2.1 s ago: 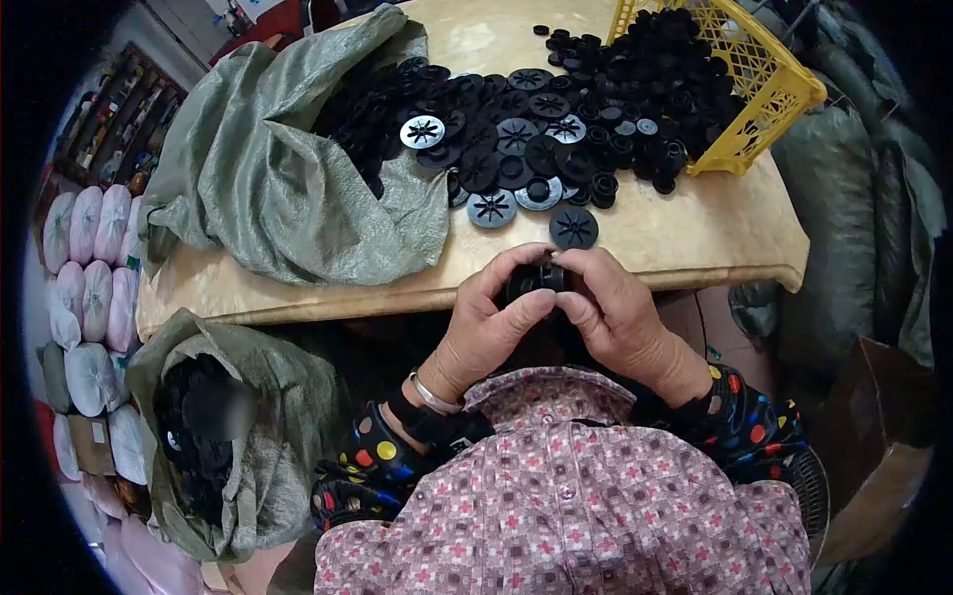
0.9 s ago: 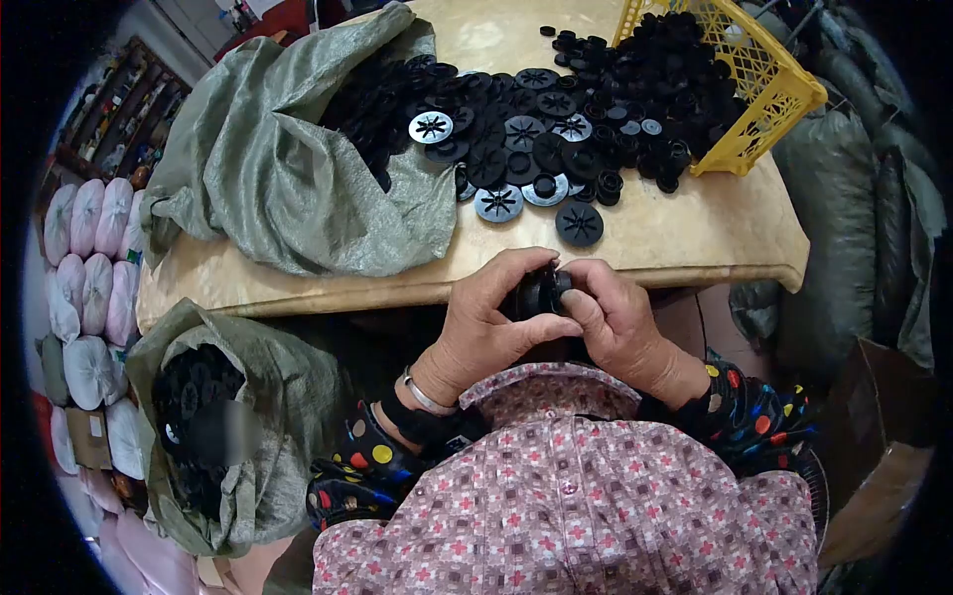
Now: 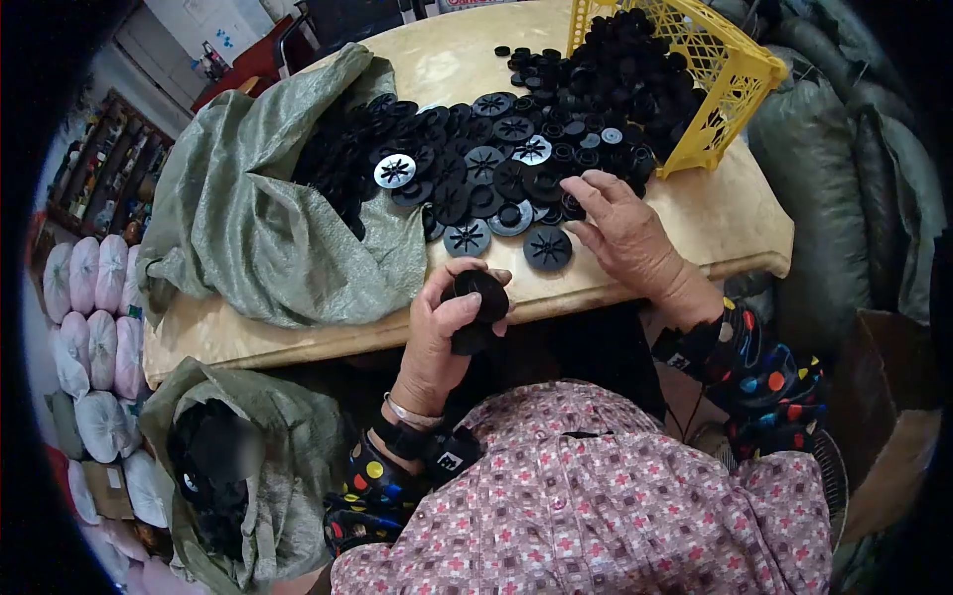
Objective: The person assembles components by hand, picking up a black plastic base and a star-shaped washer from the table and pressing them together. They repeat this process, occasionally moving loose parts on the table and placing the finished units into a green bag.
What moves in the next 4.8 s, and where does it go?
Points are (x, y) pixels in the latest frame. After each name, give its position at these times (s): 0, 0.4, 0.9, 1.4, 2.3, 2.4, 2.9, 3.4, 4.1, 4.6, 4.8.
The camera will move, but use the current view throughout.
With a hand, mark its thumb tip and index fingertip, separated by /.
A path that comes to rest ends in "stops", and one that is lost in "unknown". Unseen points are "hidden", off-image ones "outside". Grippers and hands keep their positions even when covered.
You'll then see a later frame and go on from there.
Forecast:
stack of black plastic discs: (475, 309) (517, 257) (553, 260) (555, 269) (535, 282) (538, 291) (492, 305) (203, 409) hidden hidden hidden
black star-slotted washer: (546, 247) (546, 247) (562, 259) hidden hidden hidden hidden hidden hidden hidden hidden
black star-slotted washer: (466, 238) (466, 238) (466, 238) (466, 238) (466, 238) (466, 238) (466, 238) (466, 238) (466, 238) (496, 256) (506, 253)
small black plastic cap: (572, 218) (572, 218) (572, 218) (572, 218) (572, 218) (572, 218) (572, 218) (569, 225) (597, 219) (601, 235) (600, 239)
left hand: (475, 298)/(487, 266) (535, 266)/(541, 217) (556, 271)/(553, 247) (546, 286)/(546, 253) (550, 309)/(531, 244) (549, 321)/(532, 253) (522, 326)/(497, 267) (229, 405)/(193, 376) (430, 292)/(408, 253) (488, 264)/(462, 228) (517, 275)/(509, 239)
right hand: (574, 227)/(570, 187) (592, 205)/(575, 181) (638, 220)/(631, 206) (639, 256)/(624, 230) (564, 266)/(549, 264) (568, 262)/(556, 275) (534, 303)/(524, 286) (572, 237)/(562, 201) (601, 210)/(596, 203) (604, 244)/(598, 230) (609, 248)/(599, 234)

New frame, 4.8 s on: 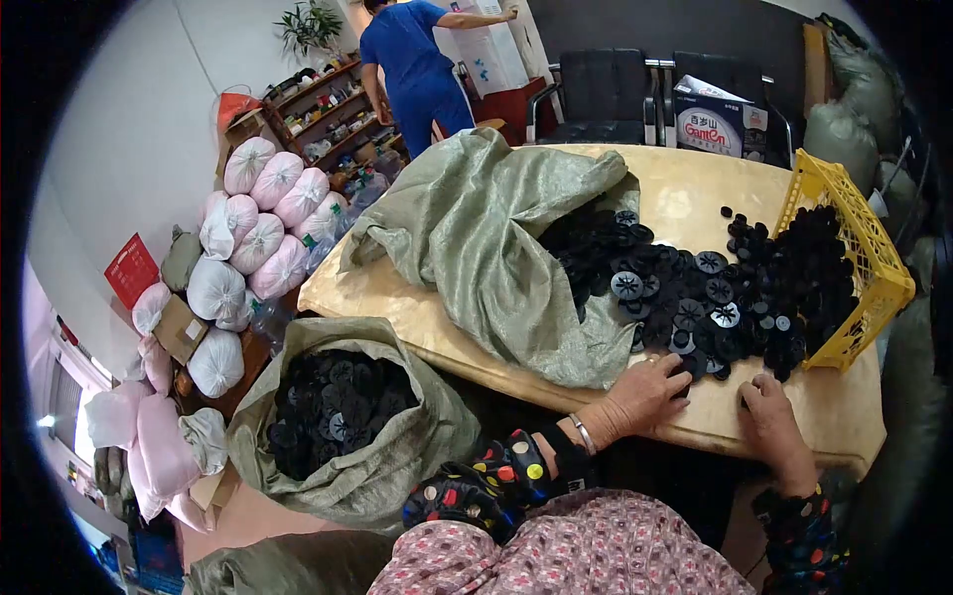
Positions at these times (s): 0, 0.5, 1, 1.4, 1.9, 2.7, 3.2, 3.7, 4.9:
black star-slotted washer: (679, 384) (681, 389) (684, 394) (688, 391) (688, 394) (680, 400) (675, 410) (654, 394) (637, 379)
small black plastic cap: (744, 400) (734, 411) (695, 394) (696, 392) (697, 395) (682, 404) (677, 414) hidden hidden
left hand: (679, 403)/(687, 375) (662, 418)/(673, 374) (680, 377)/(691, 361) (680, 386)/(695, 363) (679, 403)/(692, 370) (679, 416)/(685, 383) (672, 425)/(678, 392) (666, 380)/(674, 365) (662, 372)/(664, 365)
right hand: (747, 409)/(745, 396) (736, 425)/(737, 401) (688, 403)/(697, 380) (692, 409)/(700, 382) (689, 411)/(698, 384) (682, 421)/(692, 393) (685, 427)/(699, 393) (706, 393)/(721, 371) (719, 390)/(716, 375)

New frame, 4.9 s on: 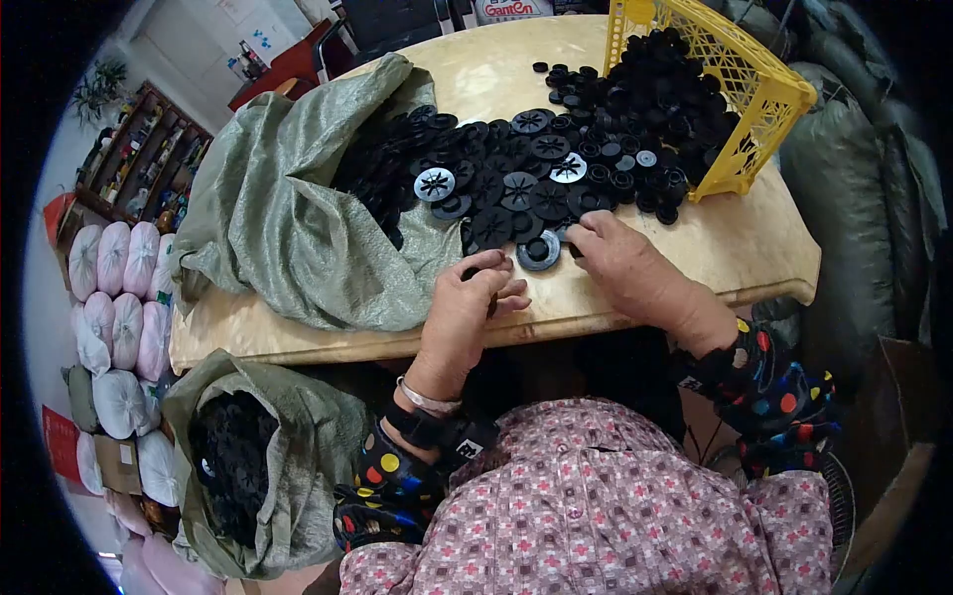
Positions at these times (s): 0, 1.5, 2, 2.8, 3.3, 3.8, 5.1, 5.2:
black star-slotted washer: (482, 287) (507, 296) (502, 310) (455, 261) (480, 271) (506, 282) (523, 311) (521, 313)
black star-slotted washer: (538, 250) (539, 273) (528, 294) hidden hidden hidden hidden hidden
small black plastic cap: (575, 247) (548, 273) (540, 297) hidden hidden hidden hidden hidden
black star-slotted washer: hidden (497, 250) (497, 250) (497, 250) (513, 262) (533, 276) (550, 299) (551, 304)
small black plastic cap: hidden hidden hidden (662, 206) (669, 239) (671, 247) (562, 299) (563, 306)
left hand: (506, 269)/(510, 257) (546, 294)/(540, 253) (531, 307)/(532, 273) (481, 266)/(479, 235) (512, 283)/(510, 250) (534, 288)/(536, 250) (556, 313)/(547, 268) (548, 309)/(560, 280)
right hand: (593, 261)/(580, 245) (551, 294)/(552, 261) (542, 317)/(540, 276) (663, 210)/(661, 195) (669, 246)/(667, 226) (677, 260)/(674, 245) (571, 315)/(566, 280) (573, 322)/(565, 285)

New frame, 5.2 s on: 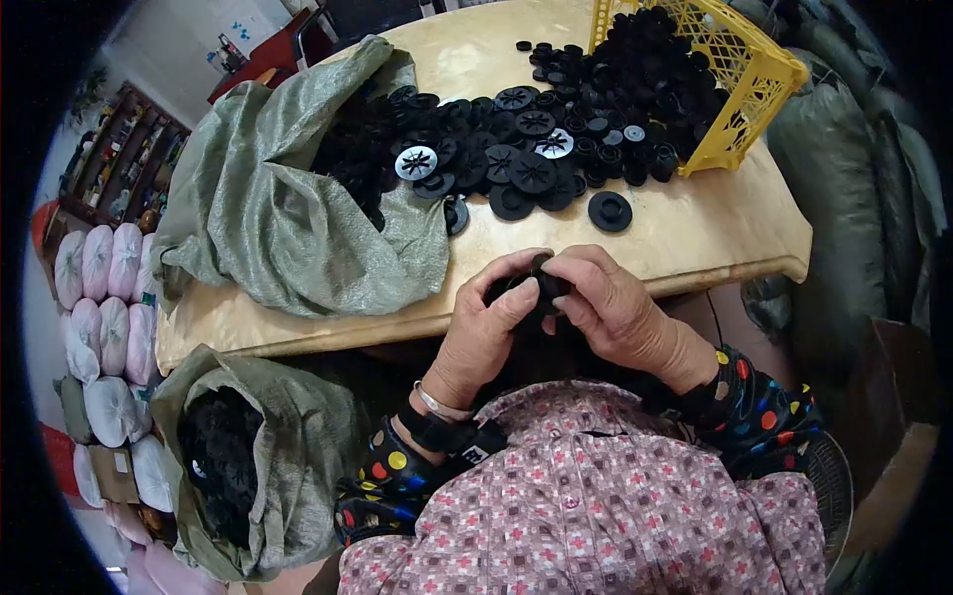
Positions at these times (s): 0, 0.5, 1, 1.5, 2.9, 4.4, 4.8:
black star-slotted washer: hidden hidden hidden hidden (557, 272) (555, 278) (553, 292)
small black plastic cap: hidden hidden hidden (641, 189) hidden (564, 276) (562, 295)
left hand: (538, 285)/(549, 255) (547, 305)/(535, 255) (539, 301)/(524, 254) (200, 396)/(171, 385) (562, 293)/(549, 250) (571, 309)/(550, 248) (558, 306)/(552, 272)
right hand: (564, 298)/(554, 259) (570, 278)/(570, 275) (572, 272)/(571, 237) (641, 198)/(644, 182) (574, 288)/(568, 250) (567, 291)/(565, 257) (565, 314)/(556, 278)

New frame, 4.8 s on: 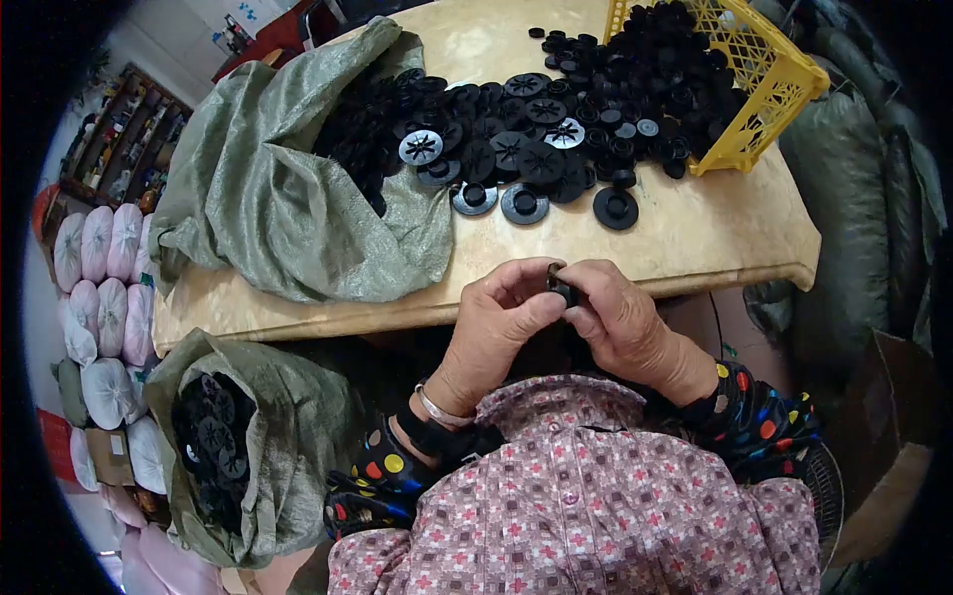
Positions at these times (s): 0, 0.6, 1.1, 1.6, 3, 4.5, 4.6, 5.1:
black star-slotted washer: (615, 208) (615, 208) (615, 208) (615, 217) (579, 263) hidden hidden hidden
black star-slotted washer: (558, 289) (512, 262) (537, 241) (558, 223) (552, 283) (488, 210) (519, 215) (464, 256)
small black plastic cap: (624, 178) (641, 190) (655, 199) (639, 205) (590, 263) hidden hidden hidden
black star-slotted washer: (524, 202) (524, 202) (524, 202) (524, 202) (524, 202) (524, 202) (536, 206) (530, 243)
left hand: (563, 303)/(558, 266) (510, 250)/(524, 233) (618, 235)/(625, 209) (595, 234)/(595, 225) (591, 290)/(579, 236) (520, 218)/(515, 189) (527, 239)/(523, 198) (501, 266)/(500, 244)
right hand: (570, 312)/(562, 274) (634, 202)/(637, 175) (655, 198)/(658, 192) (651, 223)/(645, 203) (592, 282)/(591, 254) (620, 164)/(603, 139) (620, 163)/(605, 140) (621, 251)/(614, 226)

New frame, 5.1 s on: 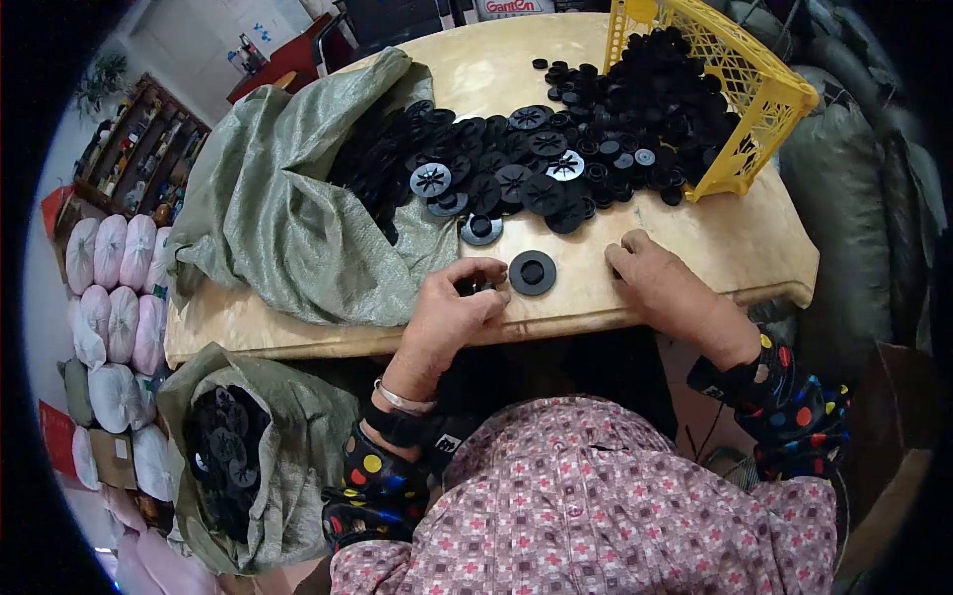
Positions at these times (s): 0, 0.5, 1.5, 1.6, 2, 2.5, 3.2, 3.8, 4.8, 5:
black star-slotted washer: (471, 284) (487, 293) (523, 302) (527, 303) (529, 324) (511, 341) (508, 340) (508, 336) (474, 408) (472, 413)
black star-slotted washer: (532, 272) (529, 273) (549, 292) (550, 296) hidden hidden hidden hidden hidden hidden
left hand: (505, 294)/(505, 273) (509, 289)/(510, 270) (551, 307)/(555, 271) (558, 316)/(553, 274) (557, 350)/(537, 281) (530, 346)/(539, 314) (549, 362)/(520, 289) (532, 339)/(535, 317) (438, 364)/(501, 384) (443, 381)/(493, 391)
right hand: (619, 278)/(612, 254) (543, 284)/(529, 259) (568, 312)/(562, 276) (565, 314)/(563, 279) (555, 313)/(549, 298) (550, 359)/(534, 328) (542, 339)/(542, 305) (541, 359)/(527, 319) (531, 373)/(474, 367) (530, 370)/(473, 368)

